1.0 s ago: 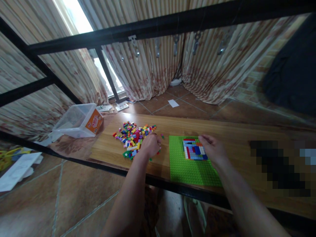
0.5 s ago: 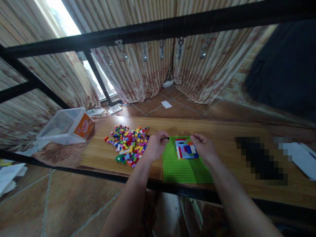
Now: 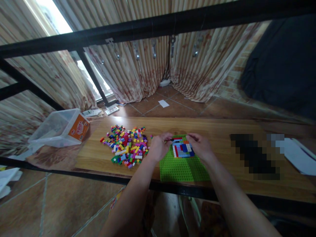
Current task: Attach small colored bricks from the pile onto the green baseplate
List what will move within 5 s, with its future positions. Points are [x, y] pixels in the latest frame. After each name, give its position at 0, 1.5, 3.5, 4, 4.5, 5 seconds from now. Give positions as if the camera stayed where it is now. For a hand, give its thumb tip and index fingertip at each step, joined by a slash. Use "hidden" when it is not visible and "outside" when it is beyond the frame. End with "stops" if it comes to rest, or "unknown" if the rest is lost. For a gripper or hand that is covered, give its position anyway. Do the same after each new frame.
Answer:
left hand: [170, 142]/[174, 137] [172, 140]/[174, 142] [167, 139]/[171, 144] [170, 143]/[175, 145] [157, 140]/[161, 141] [145, 138]/[148, 139]

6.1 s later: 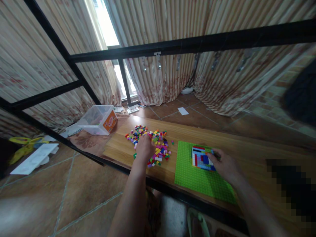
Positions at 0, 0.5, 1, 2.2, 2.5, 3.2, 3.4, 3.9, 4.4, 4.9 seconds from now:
lime green brick: hidden [190, 146] hidden hidden [218, 145] hidden hidden hidden hidden hidden
yellow brick: hidden [187, 153] [191, 157] [197, 156] [190, 151] [187, 153] [188, 153] [189, 154] hidden hidden
left hand: [151, 143]/[152, 142] [189, 151]/[189, 153] [198, 153]/[196, 157] [205, 151]/[201, 156] [196, 145]/[194, 150] [193, 147]/[191, 151] [193, 149]/[191, 153] stops
right hand: [208, 153]/[210, 151] [198, 151]/[195, 141] [195, 155]/[189, 151] [199, 149]/[195, 145] [219, 142]/[215, 141] [203, 155]/[197, 152] [202, 156]/[195, 152] [202, 157]/[196, 153] [201, 152]/[203, 145] [201, 152]/[206, 146]

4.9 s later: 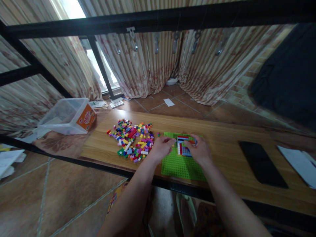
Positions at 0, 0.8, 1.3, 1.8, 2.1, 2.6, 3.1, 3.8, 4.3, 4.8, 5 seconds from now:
yellow brick: hidden [178, 144] [197, 139] [184, 147] stops
right hand: [185, 140]/[189, 135] [180, 146]/[178, 140] [197, 142]/[196, 140] [185, 149]/[184, 146] [191, 143]/[191, 141] [186, 143]/[190, 136] [185, 144]/[190, 136] [184, 143]/[189, 136] [194, 138]/[192, 137] [192, 139]/[193, 137] [192, 140]/[193, 137]

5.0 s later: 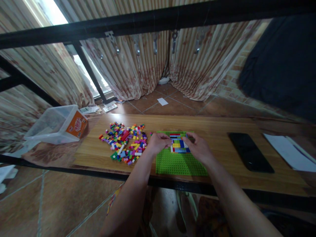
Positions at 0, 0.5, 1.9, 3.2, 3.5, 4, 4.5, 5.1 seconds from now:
white brick: hidden hidden hidden hidden hidden hidden [154, 142] [171, 144]
left hand: [172, 142]/[171, 142] [172, 142]/[171, 142] [175, 140]/[171, 142] [116, 122]/[119, 127] [116, 123]/[118, 127] [122, 123]/[124, 127] [154, 135]/[154, 138] [168, 144]/[169, 146]
right hand: [183, 137]/[185, 134] [183, 138]/[184, 134] [180, 142]/[183, 134] [144, 157]/[139, 157] [138, 156]/[136, 159] [142, 152]/[141, 151] [154, 144]/[153, 143] [175, 145]/[171, 146]

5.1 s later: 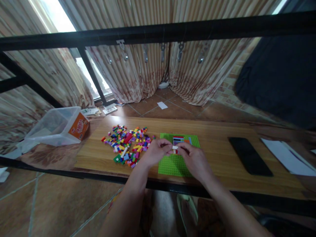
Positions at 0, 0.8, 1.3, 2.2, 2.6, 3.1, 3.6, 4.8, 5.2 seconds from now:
white brick: [175, 147] [195, 149] [189, 148] stops
left hand: [173, 147]/[173, 149] [175, 146]/[176, 149] [175, 147]/[176, 150] [175, 148]/[175, 150] [174, 148]/[175, 149] [154, 139]/[157, 141] [139, 147]/[144, 145] [155, 139]/[156, 139] [145, 137]/[146, 137]
right hand: [179, 148]/[175, 149] [197, 150]/[196, 151] [189, 150]/[192, 151] [191, 148]/[191, 151] [190, 148]/[191, 152] stops

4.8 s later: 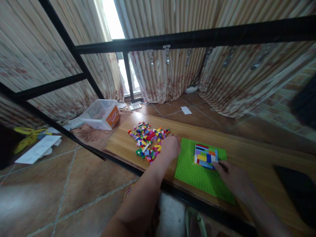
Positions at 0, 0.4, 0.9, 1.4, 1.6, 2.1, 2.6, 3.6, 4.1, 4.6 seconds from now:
long red brick: hidden hidden hidden [161, 131] [169, 133] [207, 148] [227, 149] [208, 163] [205, 163] [203, 163]
long red brick: hidden hidden hidden [160, 135] [168, 138] [204, 152] [196, 147] [191, 160] [190, 160] [191, 162]
left hand: [177, 142]/[178, 142] [168, 138]/[168, 138] [152, 138]/[151, 136] [159, 134]/[159, 138] [169, 136]/[167, 139] [208, 153]/[205, 153] [198, 147]/[199, 148] [194, 155]/[195, 159] stops
right hand: [213, 162]/[215, 167] [214, 163]/[215, 166] [215, 164]/[216, 168] [215, 164]/[215, 168] [219, 160]/[219, 162] [206, 153]/[203, 153] [227, 154]/[224, 153] [215, 164]/[217, 164] [207, 158]/[220, 150] [207, 158]/[217, 151]

